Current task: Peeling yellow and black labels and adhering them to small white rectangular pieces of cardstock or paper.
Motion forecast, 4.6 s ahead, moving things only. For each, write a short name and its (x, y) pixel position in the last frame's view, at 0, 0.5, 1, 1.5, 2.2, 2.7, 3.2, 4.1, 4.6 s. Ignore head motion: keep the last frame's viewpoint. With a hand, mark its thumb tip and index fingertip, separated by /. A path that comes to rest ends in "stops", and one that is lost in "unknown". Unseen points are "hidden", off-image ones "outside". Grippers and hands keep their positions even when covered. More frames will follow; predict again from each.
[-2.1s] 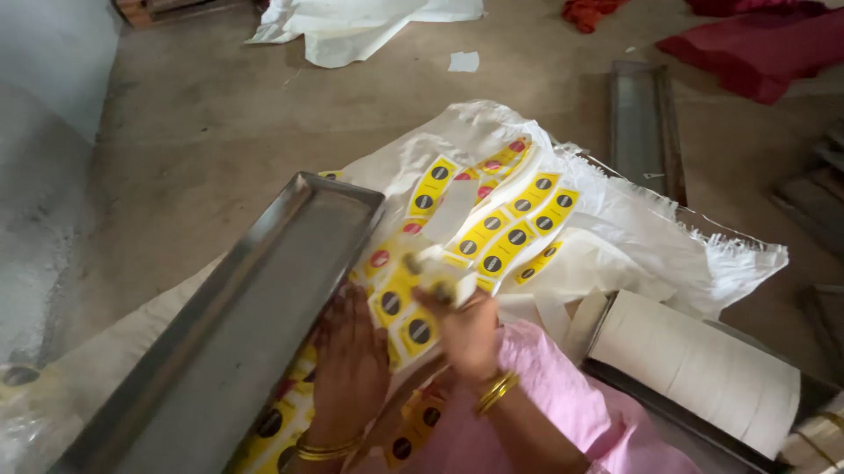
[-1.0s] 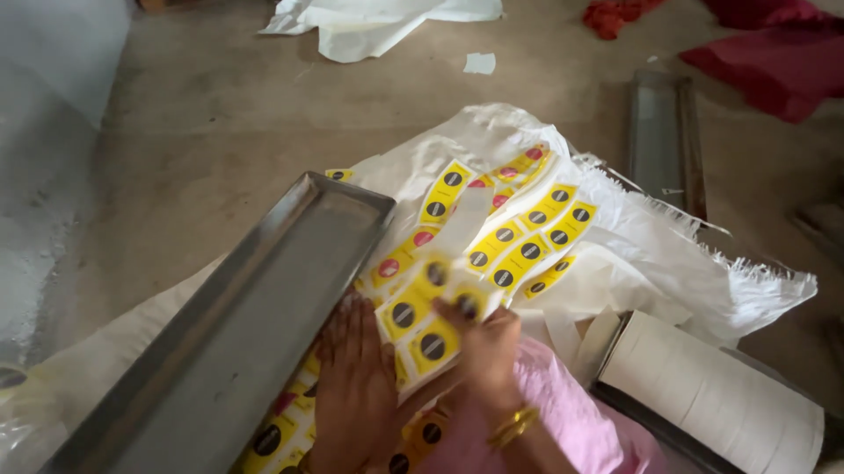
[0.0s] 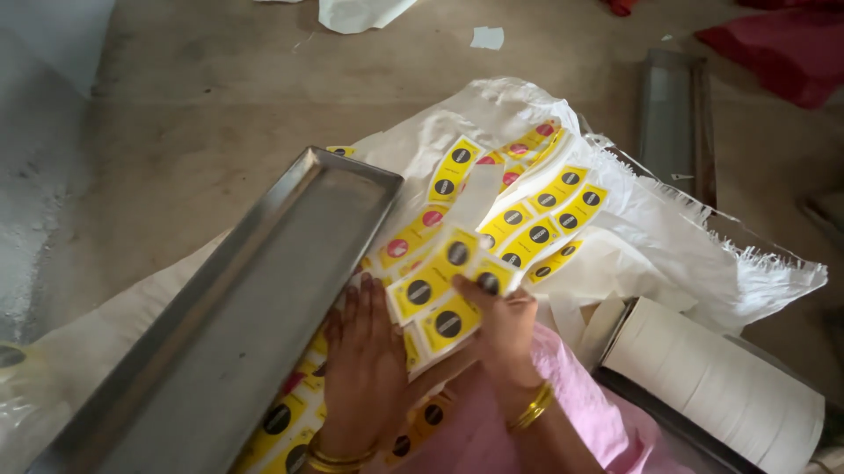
double stack of yellow labels: (452, 290) (456, 288) (453, 288) (453, 284) (452, 280) (739, 106) outside outside outside
left hand: (394, 330)/(372, 284) (394, 329)/(373, 285) (395, 333)/(373, 288) (391, 330)/(371, 282) (397, 326)/(377, 283) (404, 322)/(381, 279) (637, 442)/(613, 359) outside outside
right hand: (459, 279)/(467, 270) (497, 254)/(493, 251) (436, 225)/(475, 246) (439, 224)/(465, 243) (423, 214)/(459, 230) (551, 226)/(570, 236) (654, 385)/(681, 414) outside outside

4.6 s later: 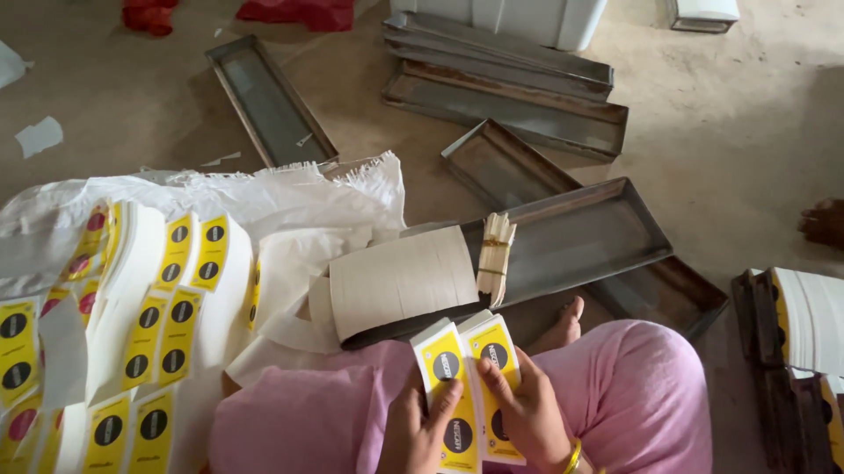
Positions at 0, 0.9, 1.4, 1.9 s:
double stack of yellow labels: (472, 392) (533, 370) (683, 383) (629, 378)
left hand: (458, 384)/(448, 359) (521, 356)/(514, 342) (656, 393)/(660, 339) (540, 389)/(542, 350)
right hand: (482, 364)/(483, 362) (560, 335)/(550, 343) (680, 425)/(698, 360) (654, 407)/(690, 347)

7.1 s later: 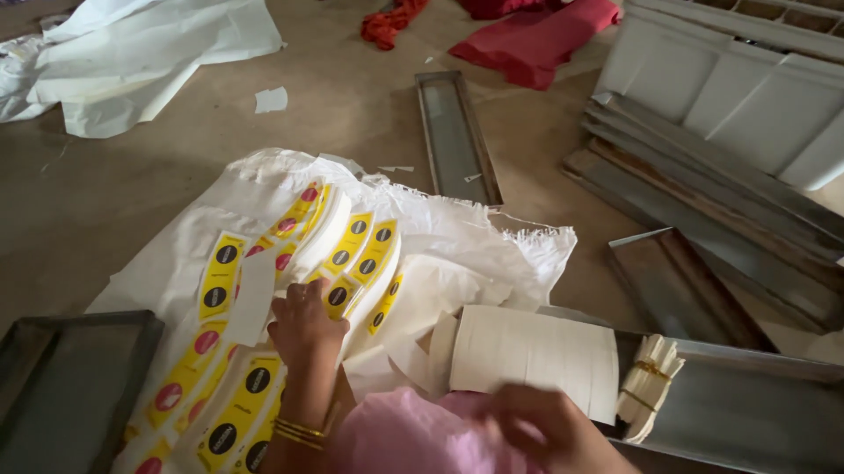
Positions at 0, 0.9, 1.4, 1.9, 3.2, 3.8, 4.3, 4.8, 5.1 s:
stack of yellow labels: (336, 300) (332, 318) (344, 297) (405, 391) outside outside outside (588, 369) (735, 348)
left hand: (336, 318)/(320, 284) (336, 325)/(326, 298) (316, 336)/(314, 304) (370, 418)/(368, 383) outside/(315, 468) outside/(339, 456) outside/(392, 467) (415, 448)/(416, 420) (564, 448)/(569, 431)
right hand: (474, 408)/(460, 400) (333, 286)/(342, 296) (348, 287)/(350, 276) (412, 391)/(433, 364) outside/(419, 461) outside/(412, 461) outside (604, 392)/(609, 371) (750, 349)/(762, 344)

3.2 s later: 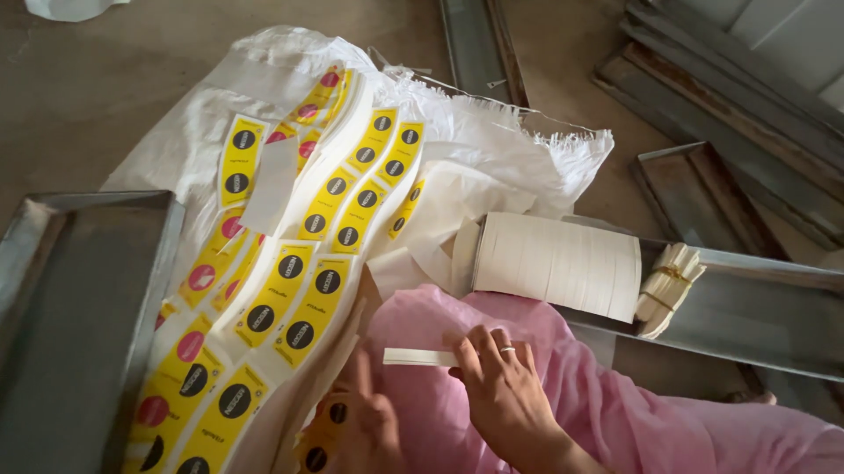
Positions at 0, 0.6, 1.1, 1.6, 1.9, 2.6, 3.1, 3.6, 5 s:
stack of yellow labels: (435, 357) (448, 358) (466, 366) (633, 266) (769, 262) (800, 251) (716, 270) (656, 289) hidden
banded bundle of paper strips: (667, 290) (667, 290) (667, 290) (667, 290) (667, 290) (724, 281) (781, 303) (781, 303) (658, 316)
left hand: (381, 389)/(354, 347) (428, 385)/(392, 325) (416, 378)/(435, 344) (460, 328)/(462, 302) (602, 335)/(609, 321) (723, 314)/(729, 262) (648, 301)/(655, 278) (662, 339)/(671, 281) (509, 209)/(504, 189)
right hand: (456, 372)/(460, 342) (457, 370)/(453, 341) (487, 382)/(481, 352) (646, 288)/(652, 270) (784, 264)/(796, 260) (808, 258)/(822, 257) (720, 276)/(725, 280) (665, 272)/(659, 262) (659, 289)/(683, 275)

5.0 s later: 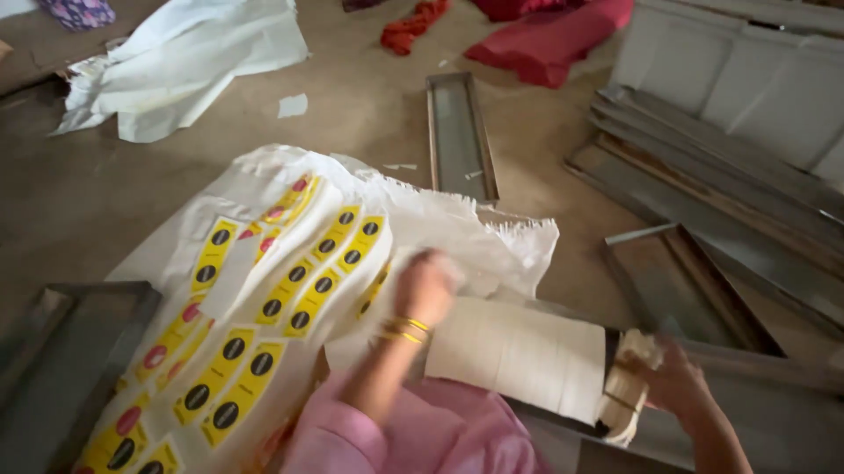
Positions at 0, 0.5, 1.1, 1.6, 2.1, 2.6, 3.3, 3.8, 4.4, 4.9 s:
left hand: (446, 278)/(440, 260) (347, 242)/(344, 242) (323, 229)/(304, 178) (323, 224)/(306, 176) (323, 225)/(310, 180) (324, 221)/(310, 176) (325, 215)/(307, 172) (326, 214)/(308, 172) (320, 213)/(307, 172) (320, 209)/(306, 169)
right hand: (629, 354)/(659, 338) (481, 289)/(476, 274) (345, 205)/(355, 222) (349, 199)/(359, 218) (342, 214)/(348, 219) (349, 205)/(352, 211) (348, 202)/(355, 209) (344, 209)/(350, 211) (348, 199)/(358, 205) (342, 206)/(346, 196)

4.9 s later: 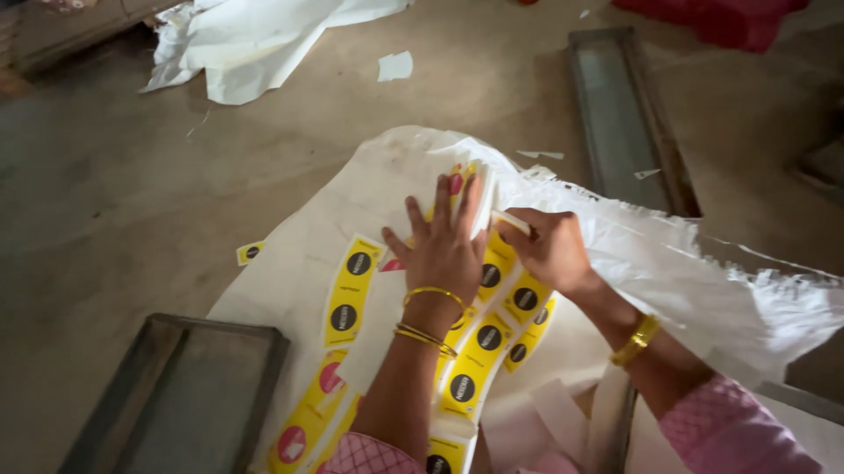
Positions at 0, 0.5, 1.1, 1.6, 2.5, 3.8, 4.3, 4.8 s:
stack of yellow labels: (500, 253) (500, 251) (646, 312) outside outside outside outside outside
left hand: (483, 236)/(471, 180) (473, 240)/(468, 184) (496, 248)/(490, 198) outside outside outside outside outside
right hand: (503, 229)/(506, 215) (502, 240)/(503, 228) (697, 287)/(691, 284) outside outside outside outside outside

